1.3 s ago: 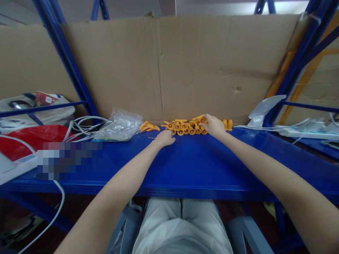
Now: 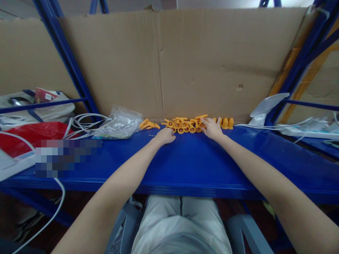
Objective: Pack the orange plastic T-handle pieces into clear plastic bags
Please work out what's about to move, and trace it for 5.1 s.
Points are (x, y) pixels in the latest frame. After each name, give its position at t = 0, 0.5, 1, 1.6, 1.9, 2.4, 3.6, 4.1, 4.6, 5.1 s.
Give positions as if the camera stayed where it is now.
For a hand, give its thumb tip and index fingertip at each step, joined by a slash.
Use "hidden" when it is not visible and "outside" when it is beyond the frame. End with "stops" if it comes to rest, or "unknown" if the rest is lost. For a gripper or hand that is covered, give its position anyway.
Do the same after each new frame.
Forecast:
orange T-handle with metal screw: hidden hidden hidden hidden hidden hidden (176, 145) (186, 143) (186, 139) (186, 138)
orange plastic corkscrew sleeve: (230, 123) hidden hidden (235, 128) (234, 130) hidden (233, 131) (228, 133) (222, 134) (216, 136)
left hand: (173, 136)/(172, 138) (173, 137)/(172, 138) (173, 137)/(173, 137) (174, 137)/(173, 137) (174, 136)/(173, 137) (174, 135)/(174, 136) (182, 140)/(177, 145) (187, 142)/(184, 146) (179, 142)/(185, 138) (181, 139)/(185, 136)
right hand: (202, 127)/(198, 120) (225, 120)/(223, 113) unknown

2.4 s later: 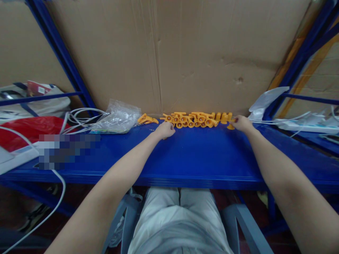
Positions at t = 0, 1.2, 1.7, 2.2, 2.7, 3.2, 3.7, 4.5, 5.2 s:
orange T-handle with metal screw: hidden (175, 139) (185, 137) (184, 133) (184, 133) (182, 132) (181, 131) (180, 127) (179, 125)
orange plastic corkscrew sleeve: hidden (231, 126) (226, 127) (221, 129) (215, 131) (207, 132) (196, 131) (195, 125) (195, 125)
left hand: (172, 130)/(173, 131) (180, 135)/(176, 139) (185, 136)/(182, 141) (178, 136)/(184, 132) (180, 134)/(183, 131) (178, 134)/(179, 130) (178, 135)/(181, 132) (179, 131)/(180, 127) (178, 129)/(178, 124)

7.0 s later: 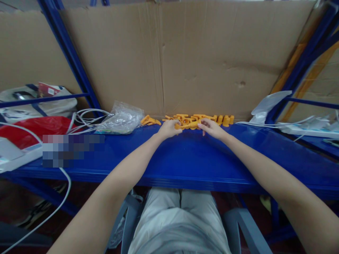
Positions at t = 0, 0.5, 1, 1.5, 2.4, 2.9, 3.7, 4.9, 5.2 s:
orange T-handle with metal screw: (181, 126) (181, 127) (181, 127) (181, 127) (183, 129) (183, 129) (182, 126) (193, 110) (195, 110)
orange plastic corkscrew sleeve: (195, 125) (197, 125) (196, 126) (195, 126) (198, 129) (197, 129) (199, 127) (205, 111) (205, 115)
left hand: (179, 130)/(180, 126) (180, 130)/(180, 127) (179, 130)/(180, 125) (180, 130)/(180, 126) (180, 131)/(182, 126) (181, 132)/(182, 129) (181, 130)/(181, 124) (169, 120)/(164, 108) (158, 127)/(154, 118)
right hand: (195, 125)/(197, 126) (197, 128)/(195, 121) (196, 130)/(196, 123) (194, 130)/(192, 123) (193, 132)/(192, 131) (193, 132)/(190, 128) (193, 131)/(192, 128) (202, 115)/(205, 111) (203, 117)/(203, 112)

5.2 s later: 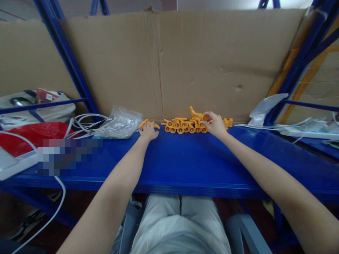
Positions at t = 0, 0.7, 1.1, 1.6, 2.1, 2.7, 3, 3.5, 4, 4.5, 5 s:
orange T-handle with metal screw: (193, 113) (193, 120) (194, 120) (196, 120) (198, 119) (198, 119) (198, 119) (193, 119) (194, 119) (191, 121) (190, 121)
orange T-handle with metal screw: hidden (147, 124) (147, 124) (147, 124) (147, 124) (149, 125) (153, 120) (164, 123) (170, 130) (173, 136) (174, 137)
left hand: (157, 130)/(153, 122) (159, 132)/(159, 128) (159, 132)/(159, 128) (158, 132)/(155, 127) (150, 131)/(146, 126) (151, 126)/(152, 125) (155, 119)/(155, 120) (164, 122)/(163, 124) (174, 132)/(168, 136) (178, 138)/(172, 140) (177, 138)/(172, 140)
right hand: (202, 120)/(202, 115) (198, 128)/(189, 124) (198, 129)/(190, 123) (198, 129)/(191, 121) (199, 129)/(193, 121) (198, 129)/(195, 120) (197, 129)/(196, 123) (197, 128)/(195, 126) (196, 126)/(196, 125) (193, 125)/(193, 123) (187, 124)/(190, 123)

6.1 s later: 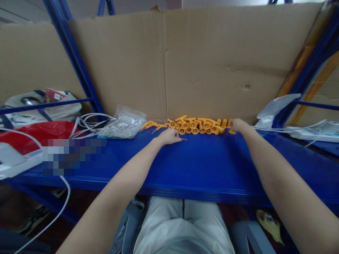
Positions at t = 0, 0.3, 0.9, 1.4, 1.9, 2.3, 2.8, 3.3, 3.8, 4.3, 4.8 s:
orange T-handle with metal screw: (179, 138) (179, 137) (175, 137) (180, 136) (180, 136) (180, 136) (180, 136) (180, 134) (180, 134) (182, 131) (183, 131)
orange plastic corkscrew sleeve: (233, 130) (235, 133) (235, 135) (233, 137) (212, 135) (207, 140) (200, 136) (201, 133) (201, 133) stops
left hand: (181, 139)/(177, 139) (181, 139)/(178, 139) (172, 129)/(166, 128) (176, 138)/(176, 138) (174, 139)/(176, 138) (175, 138)/(176, 137) (175, 138)/(176, 137) (176, 138)/(178, 136) (176, 137)/(179, 135) (181, 135)/(183, 131) (180, 135)/(182, 130)
right hand: (232, 128)/(229, 126) (232, 133)/(234, 134) (231, 138)/(234, 137) (228, 140)/(234, 142) (215, 139)/(211, 135) (211, 143)/(206, 137) (204, 141)/(201, 134) (206, 138)/(202, 132) (205, 137)/(200, 130) (202, 135)/(197, 128) (201, 130)/(199, 130)

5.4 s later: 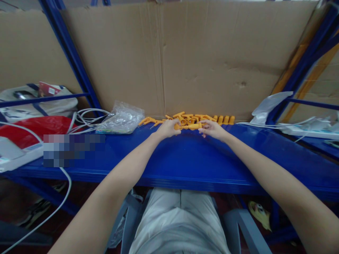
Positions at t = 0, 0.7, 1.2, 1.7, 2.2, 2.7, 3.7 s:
right hand: (196, 130)/(197, 124) (197, 130)/(199, 123) (198, 120)/(200, 129) (198, 121)/(201, 130) (197, 127)/(200, 125) stops

